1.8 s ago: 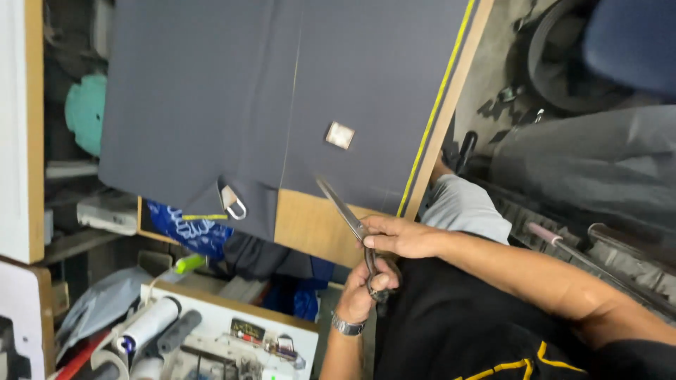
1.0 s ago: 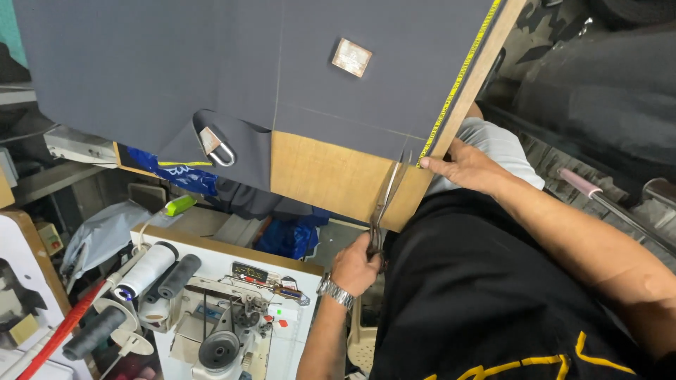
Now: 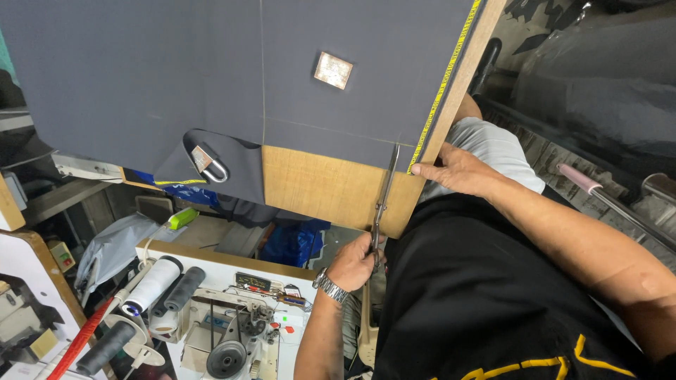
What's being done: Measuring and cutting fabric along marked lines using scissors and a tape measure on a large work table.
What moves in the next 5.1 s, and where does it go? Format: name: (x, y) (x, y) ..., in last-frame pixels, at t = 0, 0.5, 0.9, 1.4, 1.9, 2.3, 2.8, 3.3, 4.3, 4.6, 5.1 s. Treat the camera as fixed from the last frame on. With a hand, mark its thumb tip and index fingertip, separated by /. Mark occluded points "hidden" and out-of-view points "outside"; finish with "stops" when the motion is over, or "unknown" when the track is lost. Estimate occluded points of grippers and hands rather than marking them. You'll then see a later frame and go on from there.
large metal tailor's scissors: (381, 205) (384, 200) (386, 188) (391, 173) (396, 154) (404, 132) (412, 109) (419, 84) (443, 12) outside outside
left hand: (382, 251)/(385, 241) (382, 251)/(386, 241) (389, 241)/(391, 232) (389, 223)/(390, 216) (391, 203)/(396, 200) (400, 184)/(406, 176) (407, 163)/(411, 156) (412, 140)/(415, 132) (435, 73)/(440, 76) (446, 37)/(455, 41) outside/(467, 2)
right hand: (402, 169)/(420, 148) (397, 163)/(431, 141) (396, 160)/(428, 138) (402, 160)/(429, 139) (415, 161)/(417, 144) (415, 158)/(415, 149) (417, 155)/(422, 157) (412, 147)/(420, 150) (418, 155)/(417, 146) (419, 154)/(416, 150) (419, 150)/(419, 141)

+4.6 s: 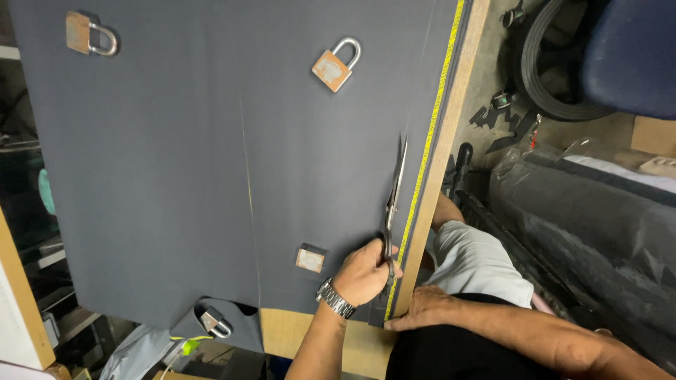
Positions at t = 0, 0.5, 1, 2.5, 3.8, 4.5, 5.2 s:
large metal tailor's scissors: (392, 208) (395, 186) (399, 162) (406, 141) (426, 56) (436, 17) outside
left hand: (386, 262)/(398, 253) (388, 239)/(400, 234) (392, 216)/(404, 212) (404, 188)/(411, 187) (422, 106)/(430, 103) (431, 64)/(438, 67) outside/(454, 7)
right hand: (388, 326)/(390, 308) (385, 327)/(390, 301) (387, 326)/(383, 301) (426, 133)/(436, 112) (429, 119)/(428, 125) (431, 124)/(430, 135) (432, 115)/(433, 131)

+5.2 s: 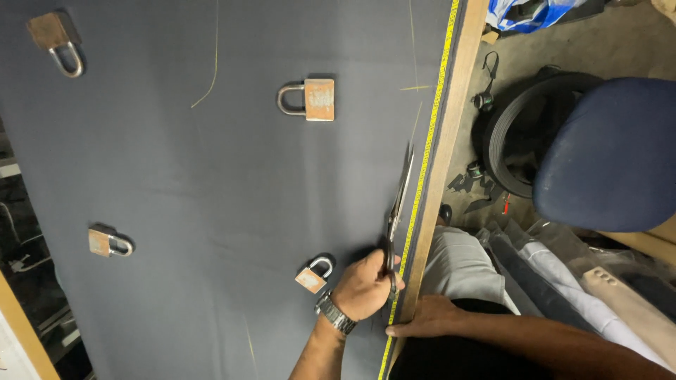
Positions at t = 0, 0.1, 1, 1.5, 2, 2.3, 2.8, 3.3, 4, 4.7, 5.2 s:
large metal tailor's scissors: (394, 218) (396, 213) (402, 181) (404, 171) (402, 171) (401, 171) (403, 178) (396, 206) (520, 146) (532, 76) (533, 73)
left hand: (389, 276)/(398, 267) (388, 270)/(401, 261) (392, 238)/(406, 230) (394, 226)/(409, 220) (397, 227)/(406, 223) (400, 228)/(406, 224) (406, 233)/(408, 230) (403, 273)/(391, 263) (594, 169)/(573, 183) (626, 58)/(598, 54) (630, 65)/(617, 49)
right hand: (387, 332)/(394, 310) (386, 331)/(394, 308) (388, 327)/(388, 304) (389, 328)/(392, 311) (418, 317)/(431, 310) (418, 168)/(419, 121) (413, 151)/(415, 109) (464, 64)/(472, 40) (478, 18)/outside (488, 13)/outside (489, 11)/outside

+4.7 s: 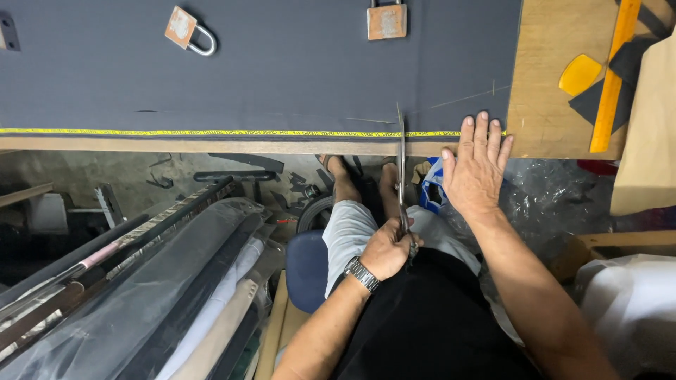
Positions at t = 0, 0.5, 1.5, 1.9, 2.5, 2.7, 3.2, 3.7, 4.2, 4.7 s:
large metal tailor's scissors: (402, 190) (404, 190) (399, 196) (333, 209) (315, 119) (323, 114) (330, 111) (329, 111) (221, 59) (263, 113)
long grey fabric strip with yellow edge: (201, 133) (201, 133) (201, 133) (201, 133) (201, 133) (201, 133) (201, 133) (201, 133) (243, 146) (241, 109)
left hand: (415, 235)/(416, 223) (411, 238)/(419, 231) (402, 240)/(411, 232) (311, 263)/(306, 259) (250, 141)/(244, 135) (265, 130)/(259, 125) (273, 117)/(266, 114) (264, 114)/(257, 110) (191, 113)/(205, 98) (203, 142)/(210, 126)
right hand: (444, 151)/(469, 120) (446, 152)/(470, 120) (397, 155)/(400, 125) (407, 169)/(412, 145) (376, 141)/(396, 121) (376, 143)/(395, 121) (378, 141)/(396, 121) (378, 142)/(396, 125) (347, 129)/(354, 132) (375, 133)/(380, 136)

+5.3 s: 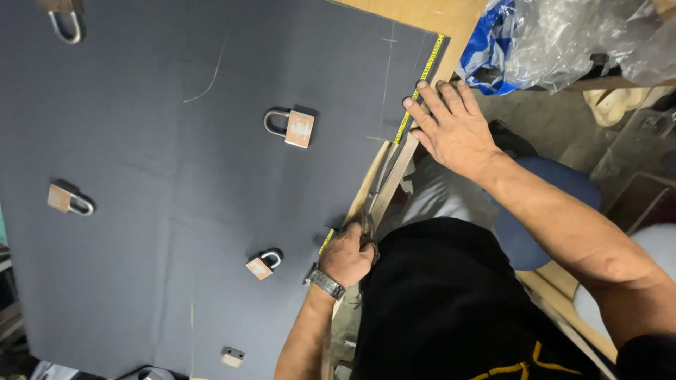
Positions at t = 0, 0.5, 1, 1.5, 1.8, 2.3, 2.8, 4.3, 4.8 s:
large metal tailor's scissors: (374, 197) (386, 188) (387, 188) (391, 177) (393, 164) (397, 151) (403, 132) (308, 247) (307, 292)
long grey fabric strip with yellow edge: (328, 239) (328, 239) (328, 239) (328, 239) (328, 239) (328, 239) (328, 239) (328, 239) (334, 285)
left hand: (370, 246)/(359, 237) (387, 236)/(390, 226) (386, 238)/(389, 230) (391, 223)/(393, 219) (397, 210)/(399, 200) (406, 197)/(404, 188) (411, 177)/(409, 172) (331, 283)/(324, 280) (340, 319)/(333, 315)
right hand: (411, 129)/(404, 99) (414, 129)/(407, 96) (421, 112)/(422, 71) (427, 98)/(428, 57) (429, 87)/(435, 42) (433, 82)/(440, 34) (434, 81)/(442, 34) (441, 188)/(439, 171) (352, 257)/(341, 244)

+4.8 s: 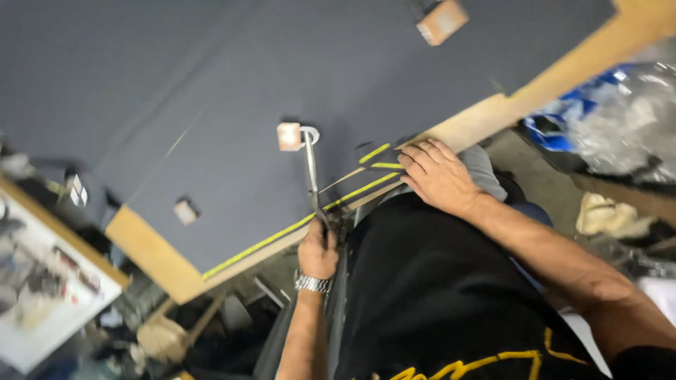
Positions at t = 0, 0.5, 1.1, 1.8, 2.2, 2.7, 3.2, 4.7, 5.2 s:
large metal tailor's scissors: (315, 190) (297, 233) (203, 274) (279, 194) (297, 195) (314, 198) (236, 228) (138, 288) (150, 275)
long grey fabric strip with yellow edge: (327, 206) (331, 203) (268, 236) outside hidden hidden hidden hidden hidden
left hand: (331, 231)/(325, 225) (328, 261)/(319, 252) (240, 302)/(236, 292) (309, 222)/(302, 207) (335, 215)/(330, 203) (350, 230)/(345, 226) (262, 259)/(259, 254) (150, 320)/(151, 317) (166, 302)/(165, 293)
right hand: (400, 176)/(400, 157) (387, 181)/(386, 174) (273, 260)/(270, 255) outside unknown

